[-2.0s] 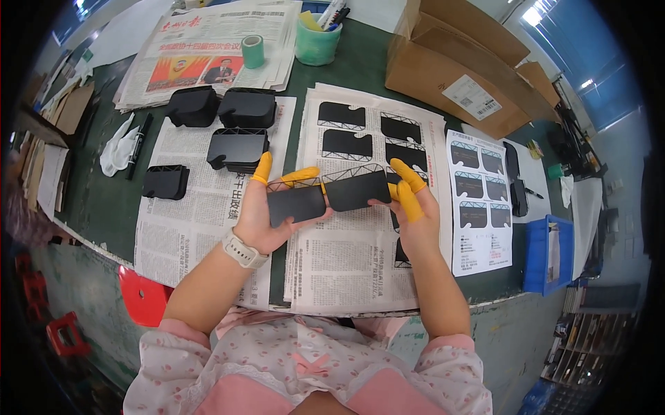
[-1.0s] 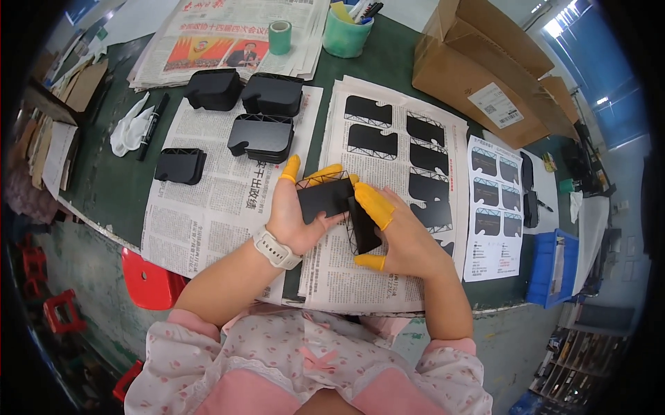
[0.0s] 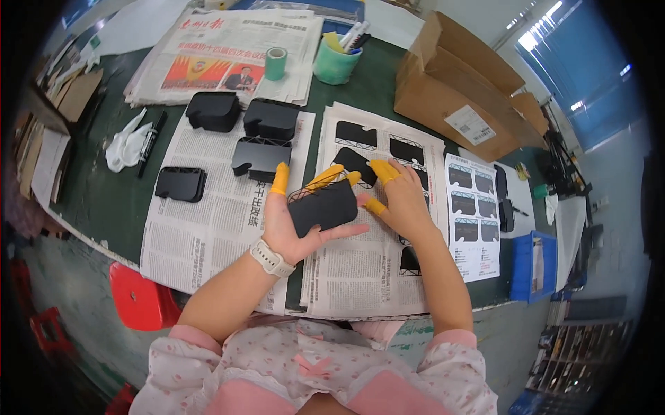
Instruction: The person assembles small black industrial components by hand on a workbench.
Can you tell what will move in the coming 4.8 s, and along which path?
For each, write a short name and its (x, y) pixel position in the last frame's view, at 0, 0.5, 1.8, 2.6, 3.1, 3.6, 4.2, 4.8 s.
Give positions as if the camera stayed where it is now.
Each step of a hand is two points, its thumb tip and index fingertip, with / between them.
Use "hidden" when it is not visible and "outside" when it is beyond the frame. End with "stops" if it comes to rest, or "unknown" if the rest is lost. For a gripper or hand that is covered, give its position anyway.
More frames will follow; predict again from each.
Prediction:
stack of black plates: (323, 206) (325, 206) (311, 196) (316, 206) (315, 207) (314, 205) (333, 233) (339, 230)
black notched plate: (354, 165) (359, 166) (372, 168) (374, 197) (371, 196) (369, 193) (335, 233) (339, 230)
left hand: (272, 159)/(332, 161) (273, 156)/(339, 165) (267, 150)/(323, 152) (279, 156)/(328, 170) (279, 157)/(324, 171) (277, 157)/(322, 170) (307, 176)/(353, 195) (309, 169)/(359, 196)
right hand: (362, 194)/(370, 166) (362, 196)/(375, 169) (368, 182)/(369, 165) (404, 190)/(386, 191) (412, 185)/(382, 186) (410, 182)/(383, 181) (319, 255)/(347, 190) (332, 252)/(356, 194)

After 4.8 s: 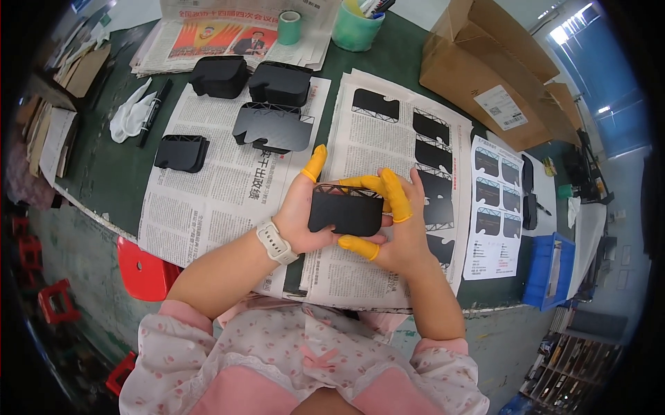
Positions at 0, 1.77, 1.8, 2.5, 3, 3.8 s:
stack of black plates: (346, 211) (360, 210) (359, 210) (356, 207) (338, 188) (338, 199)
black notched plate: (376, 105) (369, 100) (368, 100) (386, 122) (402, 195) (336, 201)
left hand: (316, 137)/(372, 172) (338, 151)/(377, 184) (339, 150)/(377, 184) (330, 148)/(374, 177) (305, 128)/(358, 151) (310, 137)/(363, 158)
right hand: (337, 235)/(369, 170) (374, 107)/(384, 85) (376, 114)/(386, 95) (408, 119)/(414, 102) (428, 167)/(426, 146) (346, 156)/(360, 126)

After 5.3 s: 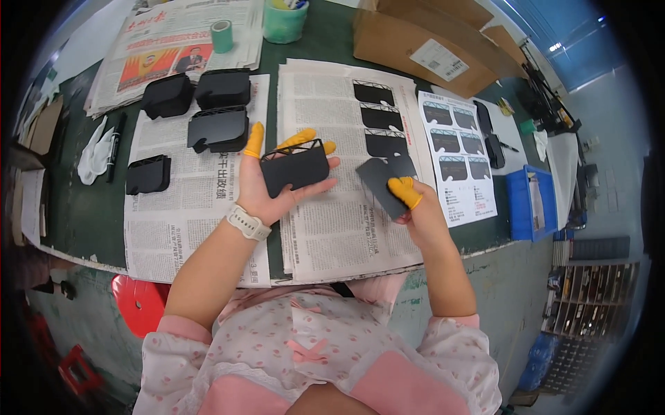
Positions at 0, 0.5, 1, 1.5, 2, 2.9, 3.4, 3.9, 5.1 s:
stack of black plates: (295, 169) (283, 157) (288, 163) (284, 165) (292, 174) (286, 163) (284, 160) (293, 165) (296, 172)
black notched plate: (382, 187) (299, 170) (291, 174) (283, 167) (291, 174) (358, 140) (353, 135) (293, 164) hidden
black notched plate: (377, 160) (377, 160) (377, 160) (377, 160) (377, 160) (377, 160) (377, 160) (377, 160) (382, 199)
left hand: (248, 120)/(306, 126) (239, 120)/(300, 117) (243, 121)/(304, 125) (236, 118)/(296, 117) (251, 118)/(314, 129) (241, 116)/(301, 122) (239, 117)/(296, 119) (248, 117)/(307, 129) (258, 122)/(312, 132)
right hand: (386, 176)/(383, 186) (300, 178)/(287, 188) (296, 173)/(273, 199) (305, 240)/(295, 212) (292, 202)/(297, 116) (371, 121)/(349, 101) (365, 142)/(355, 113) (336, 178)/(339, 109) (376, 214)/(379, 189)

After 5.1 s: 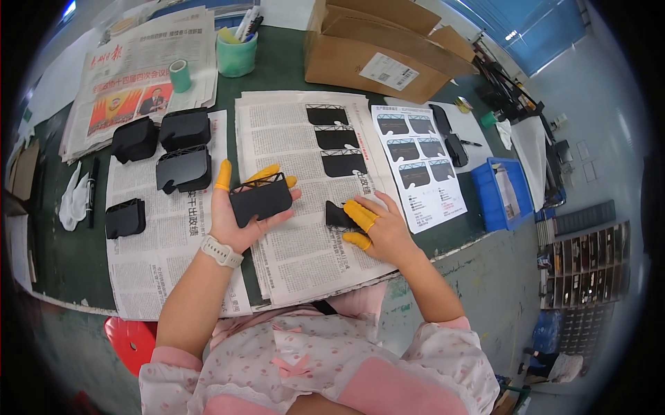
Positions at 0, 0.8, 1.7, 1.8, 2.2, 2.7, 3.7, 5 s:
stack of black plates: (261, 200) (267, 205) (270, 204) (269, 206) (263, 212) (273, 211) (262, 210) (265, 214)
black notched plate: (344, 216) (324, 200) (261, 176) (258, 183) (261, 194) (259, 210) (248, 210) (251, 213)
left hand: (220, 157)/(271, 161) (228, 156)/(282, 169) (226, 161)/(280, 167) (229, 160)/(283, 167) (233, 160)/(284, 167) (228, 159)/(292, 170) (221, 160)/(278, 171) (222, 164)/(276, 172)
right hand: (343, 230)/(342, 206) (324, 174)/(316, 171) (284, 165)/(273, 149) (285, 176)/(269, 168) (303, 174)/(279, 176) (268, 180)/(249, 182) (267, 258)/(246, 204) (264, 251)/(250, 201)

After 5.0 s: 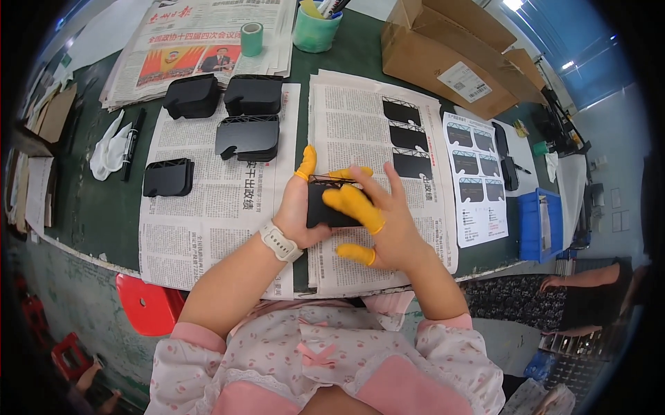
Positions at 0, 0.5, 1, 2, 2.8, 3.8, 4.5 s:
stack of black plates: (332, 204) (341, 201) (341, 202) (341, 199) (333, 196) (336, 195) (329, 191)
black notched plate: (332, 204) (342, 200) (403, 198) hidden hidden hidden hidden
black notched plate: (412, 165) (412, 165) (412, 165) (402, 168) (400, 180) (338, 196) (329, 191)
left hand: (296, 143)/(352, 163) (298, 140)/(364, 165) (300, 141)/(360, 166) (292, 137)/(364, 162) (293, 138)/(354, 157) (292, 131)/(359, 156) (285, 131)/(350, 146)
right hand: (328, 243)/(326, 190) (354, 231)/(380, 159) (404, 213)/(445, 135) (395, 202)/(415, 169) (399, 192)/(423, 152) (353, 208)/(358, 157) (341, 207)/(340, 169)

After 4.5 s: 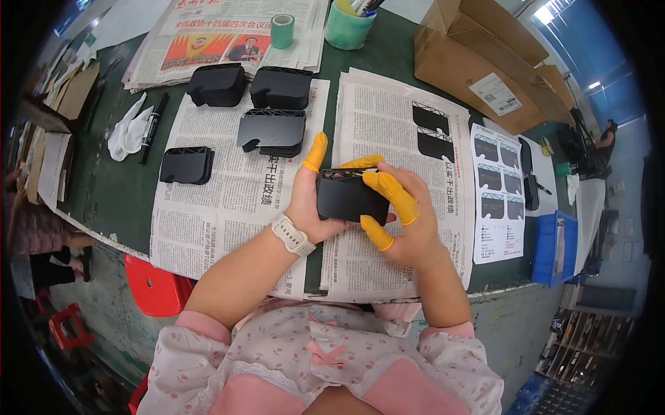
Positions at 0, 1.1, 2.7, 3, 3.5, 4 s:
stack of black plates: (350, 196) (347, 193) (362, 204) (361, 213) (359, 199) (351, 193)
black notched plate: (351, 197) (349, 194) (436, 201) (364, 212) hidden hidden
black notched plate: (435, 146) (435, 146) (435, 146) (435, 146) (428, 152) (416, 157)
left hand: (311, 130)/(376, 152) (312, 130)/(370, 147) (334, 144)/(387, 171) (332, 149)/(384, 172) (320, 136)/(381, 161) (317, 136)/(368, 153)
right hand: (362, 214)/(364, 175) (377, 228)/(381, 188) (423, 215)/(455, 142) (339, 236)/(358, 167) (417, 164)/(439, 149) (415, 169)/(437, 146)

